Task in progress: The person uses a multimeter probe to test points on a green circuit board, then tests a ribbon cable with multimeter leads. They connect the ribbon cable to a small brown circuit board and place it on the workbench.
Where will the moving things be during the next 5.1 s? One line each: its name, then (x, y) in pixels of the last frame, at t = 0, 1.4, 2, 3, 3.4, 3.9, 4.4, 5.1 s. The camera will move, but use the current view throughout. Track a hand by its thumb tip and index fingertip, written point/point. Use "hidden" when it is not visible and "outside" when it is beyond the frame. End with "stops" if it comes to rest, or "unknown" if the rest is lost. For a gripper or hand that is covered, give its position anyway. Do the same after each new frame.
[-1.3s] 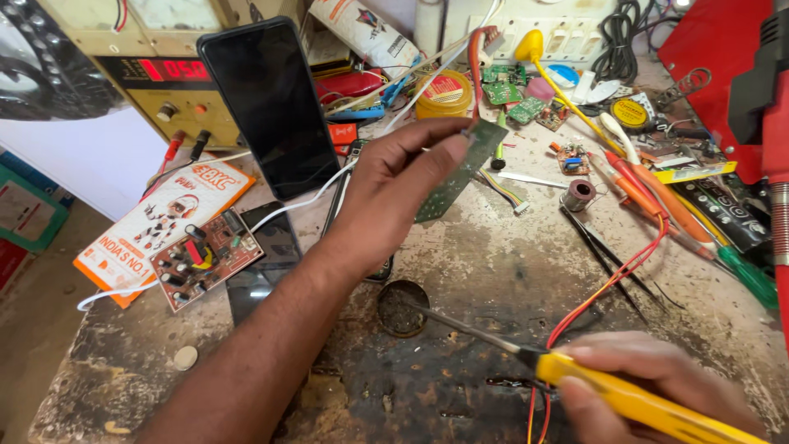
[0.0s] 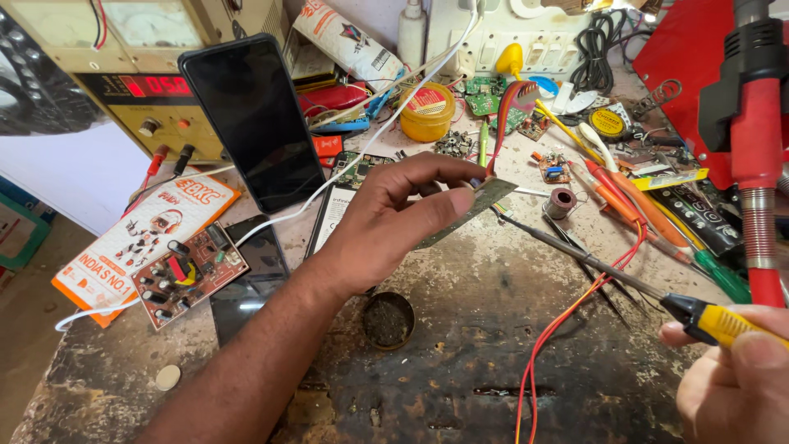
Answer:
yellow soldering iron: (703, 319) (680, 323) (674, 326) (688, 301) (722, 313) (730, 312) (724, 310) (700, 318)
left hand: (464, 202)/(482, 179) (449, 182)/(472, 171) (451, 184)/(475, 171) (454, 192)/(483, 181) (443, 182)/(471, 168) (452, 191)/(482, 183) (453, 192)/(480, 183) (457, 197)/(483, 185)
right hand: (759, 349)/(720, 342) (738, 339)/(702, 330) (728, 344)/(712, 331) (746, 324)/(705, 320) (769, 339)/(733, 332) (774, 347)/(733, 334) (770, 346)/(735, 330) (747, 348)/(716, 338)

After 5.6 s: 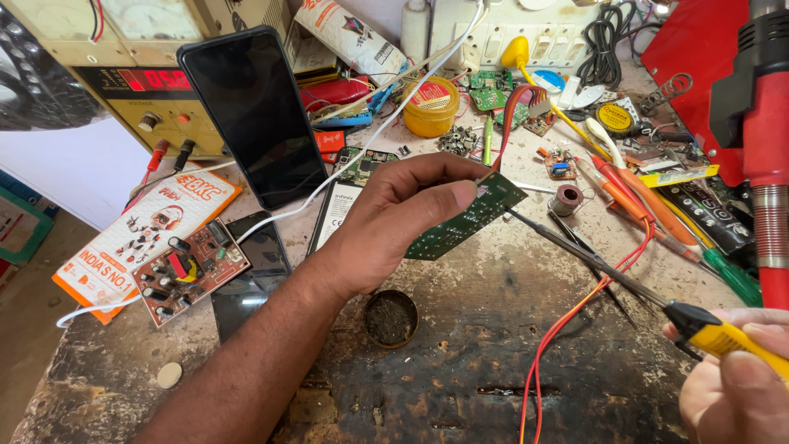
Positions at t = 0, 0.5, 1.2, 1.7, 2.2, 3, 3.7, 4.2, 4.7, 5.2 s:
green circuit board with red wires: (469, 218) (470, 220) (471, 218) (472, 220) (473, 219) (466, 211) (470, 222) (472, 226) (470, 232) (473, 235)
yellow soldering iron: (705, 331) (703, 330) (702, 330) (699, 332) (699, 334) (759, 340) (745, 333) (752, 330) (749, 310) (763, 315)
left hand: (465, 192)/(489, 180) (466, 194)/(491, 182) (468, 194)/(492, 180) (471, 198)/(493, 185) (471, 200)/(494, 184) (439, 161)/(478, 162) (458, 192)/(494, 182) (463, 200)/(495, 185) (466, 207)/(499, 192) (466, 209)/(505, 196)
right hand: (742, 355)/(747, 341) (752, 366)/(751, 346) (743, 365)/(751, 352) (739, 367)/(739, 357) (740, 367)/(742, 358) (769, 349)/(734, 332) (777, 347)/(732, 334) outside/(749, 350) outside/(753, 331) outside/(751, 333)

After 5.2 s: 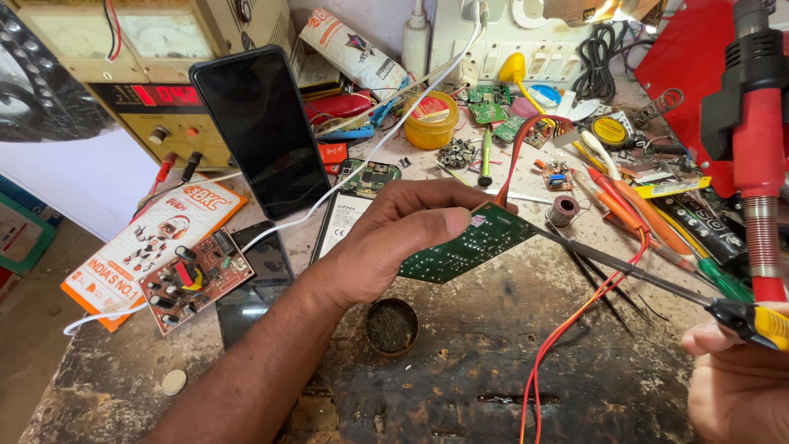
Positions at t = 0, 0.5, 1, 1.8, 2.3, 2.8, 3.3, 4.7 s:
green circuit board with red wires: (470, 244) (469, 241) (468, 245) (466, 245) (466, 241) (476, 225) (488, 225) (528, 221)
yellow soldering iron: (752, 322) (760, 322) (749, 323) (750, 320) (741, 309) outside (725, 79) (709, 103)
left hand: (462, 220)/(499, 207) (462, 218)/(495, 204) (461, 220)/(499, 208) (462, 222)/(499, 212) (465, 216)/(495, 211) (460, 192)/(475, 183) (472, 212)/(482, 171) (462, 183)/(478, 193)
right hand: outside/(741, 340) outside/(744, 342) (788, 354)/(743, 340) outside/(749, 341) outside/(769, 330) outside (704, 96)/(740, 84) (495, 271)/(536, 162)

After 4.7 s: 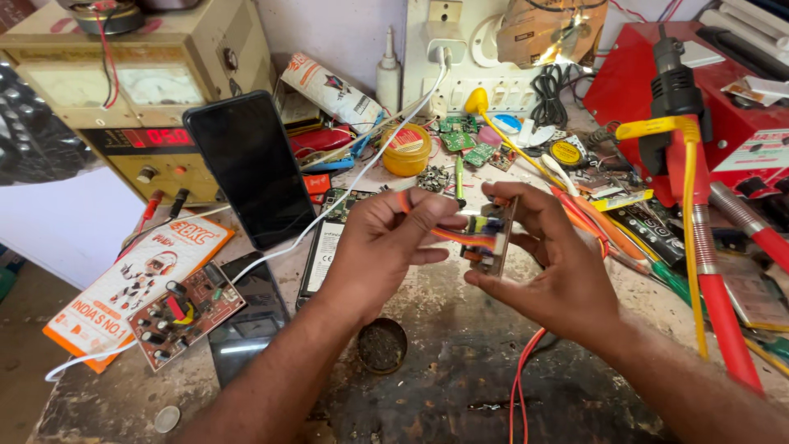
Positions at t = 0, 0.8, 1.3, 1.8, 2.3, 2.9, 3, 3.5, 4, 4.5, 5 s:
green circuit board with red wires: (499, 237) (485, 301) stops
brown circuit board with green underside: (185, 316) (185, 316) (192, 315) (141, 262) (407, 219) (419, 232) (420, 232) (405, 210) (438, 201) (465, 209) (454, 220)
multicolored ribbon cable: hidden (452, 217) (452, 217) (452, 214) (480, 168) (508, 169) (512, 174) (523, 173) (532, 170) (524, 157) (511, 161)
left hand: (439, 207)/(453, 215) (313, 136)/(313, 123) (226, 314)/(180, 259) (202, 272)/(127, 192) (412, 170)/(433, 176) (412, 163)/(452, 172) (411, 164)/(451, 172) (379, 162)/(395, 141) (412, 175)/(418, 186) (457, 212)/(439, 218) (468, 215)/(475, 212)
right hand: (472, 280)/(498, 187) (454, 281)/(460, 225) (510, 234)/(513, 222) (479, 245)/(490, 230) (516, 195)/(518, 189) (520, 177)/(509, 170) (518, 181)/(513, 170) (507, 196)/(505, 181) (488, 207)/(480, 191) (504, 202)/(496, 202) (494, 204)/(485, 204)

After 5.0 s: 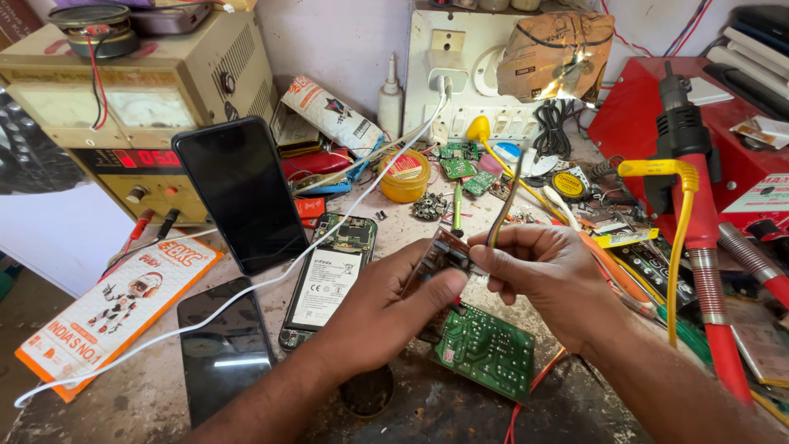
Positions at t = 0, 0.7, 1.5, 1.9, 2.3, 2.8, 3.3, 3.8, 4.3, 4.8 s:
green circuit board with red wires: (486, 352) (486, 352) (486, 352) (486, 352) (486, 352) (486, 359) (499, 289) stops
brown circuit board with green underside: (438, 271) (411, 285) (407, 315) stops
multicolored ribbon cable: (505, 203) (579, 242) (487, 244) (485, 256) (465, 261) (513, 359) outside outside outside outside
red multimeter probe: (582, 257) (582, 257) (582, 257) (582, 257) (582, 257) (582, 257) (577, 258) (574, 250) (582, 259) (633, 208)
orange multimeter probe: (592, 288) (592, 288) (592, 288) (592, 288) (592, 288) (592, 288) (587, 285) (591, 289) (594, 285) (654, 243)
left hand: (452, 269)/(462, 262) (419, 264)/(404, 217) (433, 273)/(433, 268) (419, 277)/(419, 277) (416, 277)/(419, 278) (441, 346)/(440, 364) (460, 438)/(453, 422) outside outside outside
right hand: (484, 252)/(476, 250) (514, 242)/(517, 225) (520, 242)/(507, 240) (606, 265)/(593, 257) (601, 362)/(593, 331) outside/(551, 393) (583, 300)/(588, 283) (607, 292)/(591, 275) (611, 305)/(616, 285) (712, 315)/(699, 261)

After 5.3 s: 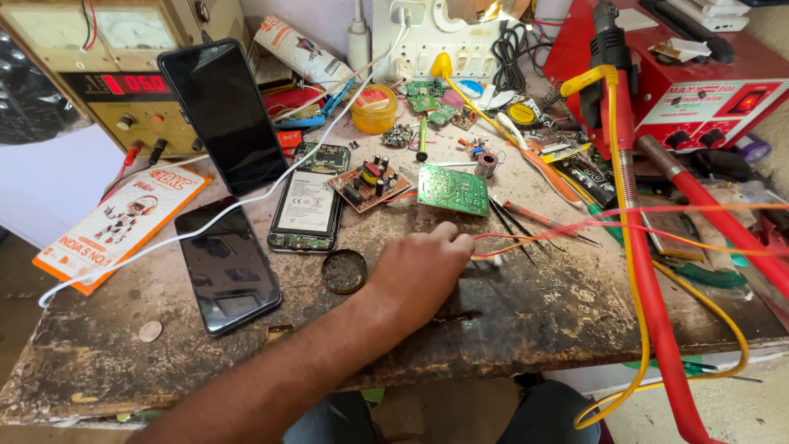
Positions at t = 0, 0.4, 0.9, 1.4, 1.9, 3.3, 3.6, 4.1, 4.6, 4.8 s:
multicolored ribbon cable: (481, 258) (437, 246) (437, 246) (437, 246) (438, 241) (466, 262) (466, 264) (451, 259) (440, 271) (435, 267)
red multimeter probe: (528, 138) (517, 188) (500, 265) (350, 241) (360, 309) (414, 270) (433, 286) (394, 271) (385, 272) (388, 265)
orange multimeter probe: (536, 158) (528, 212) (517, 288) (492, 256) (486, 268) (522, 269) (522, 257) (512, 258) (489, 265) (487, 262)
left hand: (450, 257)/(458, 246) (453, 276)/(472, 252) (493, 357)/(511, 291) (314, 202)/(340, 249) (387, 228)/(390, 246) (434, 279)/(438, 276) (429, 282)/(428, 281) (413, 270)/(413, 258) (405, 279)/(397, 273) (398, 272)/(389, 263)

